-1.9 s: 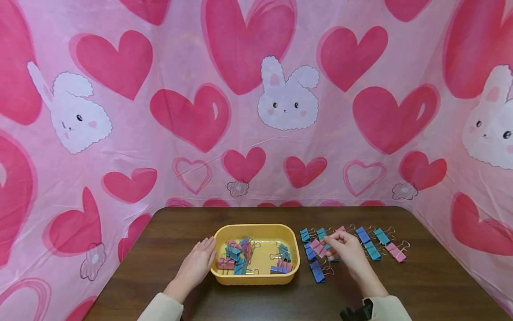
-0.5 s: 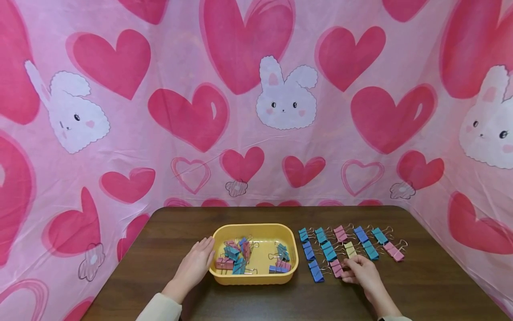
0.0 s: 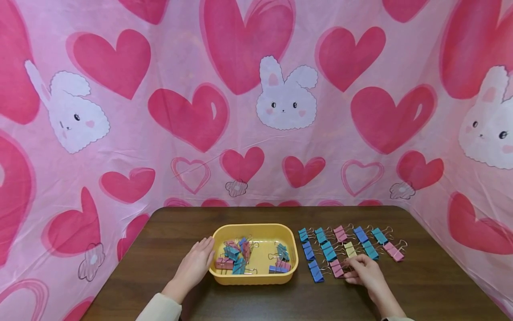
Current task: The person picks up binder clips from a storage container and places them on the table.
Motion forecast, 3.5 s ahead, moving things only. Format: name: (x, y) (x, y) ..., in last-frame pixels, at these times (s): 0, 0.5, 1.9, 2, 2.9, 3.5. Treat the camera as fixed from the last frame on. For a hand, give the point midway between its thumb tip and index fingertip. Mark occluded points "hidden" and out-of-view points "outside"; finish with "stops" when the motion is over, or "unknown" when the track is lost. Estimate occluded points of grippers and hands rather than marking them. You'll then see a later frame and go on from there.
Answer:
blue binder clip: (276, 268) (276, 268) (275, 269) (272, 270) (280, 254) (304, 242)
right hand: (350, 264) (340, 241) (274, 264) (272, 266) (285, 247) (315, 238)

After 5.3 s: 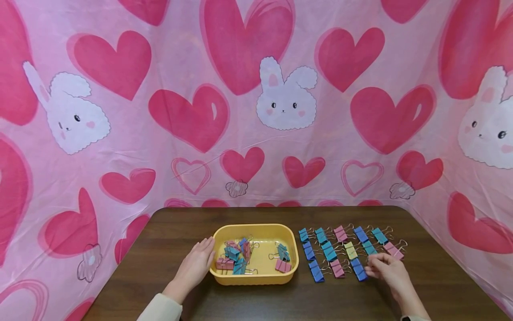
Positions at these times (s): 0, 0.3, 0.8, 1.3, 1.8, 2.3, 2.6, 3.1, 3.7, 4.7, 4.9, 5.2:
teal binder clip: (283, 252) (283, 252) (283, 252) (283, 252) (283, 252) (283, 252) (283, 252) (283, 252) hidden (275, 246) (276, 244) (278, 240)
right hand: (370, 262) (371, 264) (376, 256) (365, 234) (335, 220) (302, 225) (286, 232) (275, 243) (272, 250) (276, 239) (279, 236) (283, 233)

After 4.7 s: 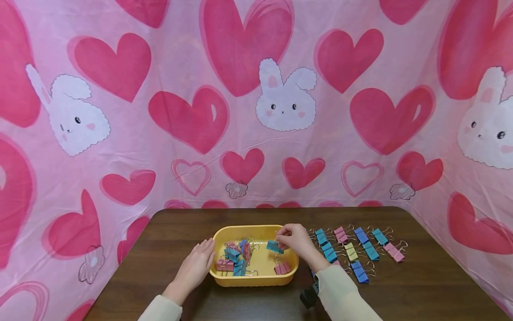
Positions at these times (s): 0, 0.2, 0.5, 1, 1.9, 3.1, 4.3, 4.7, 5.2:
teal binder clip: (275, 247) (276, 245) (278, 242) (290, 238) (327, 232) (377, 257) (382, 272) stops
right hand: (276, 240) (279, 237) (283, 234) (298, 231) (343, 227) (395, 252) (396, 262) (394, 245) (357, 223)

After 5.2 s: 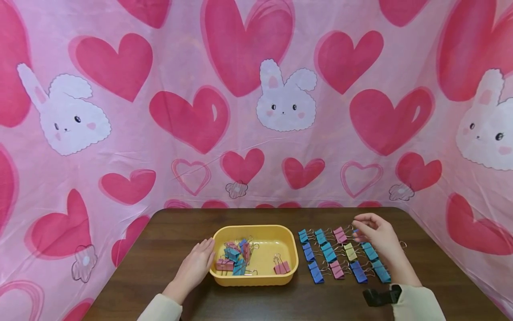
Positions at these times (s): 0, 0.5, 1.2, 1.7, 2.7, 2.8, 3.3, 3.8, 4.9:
pink binder clip: (281, 268) (281, 268) (281, 268) (281, 268) (282, 269) (280, 268) (278, 257) (286, 245) (329, 229)
right hand: (357, 223) (314, 223) (283, 242) (275, 251) (275, 264) (275, 265) (277, 255) (289, 241) (339, 221)

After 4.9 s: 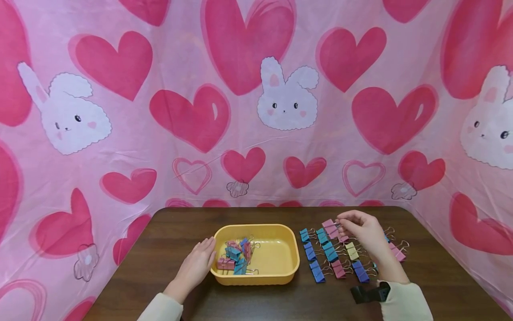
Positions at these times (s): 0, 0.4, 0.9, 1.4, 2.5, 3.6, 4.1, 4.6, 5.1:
pink binder clip: (331, 229) (352, 227) (378, 236) (395, 249) hidden (404, 270) stops
right hand: (340, 221) (364, 219) (394, 228) (410, 240) unknown

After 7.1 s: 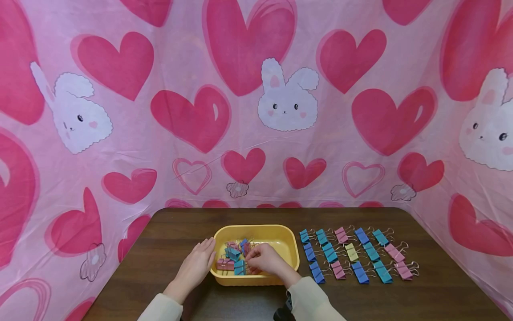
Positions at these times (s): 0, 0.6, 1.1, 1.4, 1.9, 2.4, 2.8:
teal binder clip: (239, 267) (244, 260) (258, 258) (270, 260) (299, 264) (320, 283) (324, 291)
right hand: (245, 267) (253, 255) (270, 250) (283, 253) (314, 259) (334, 277) (337, 284)

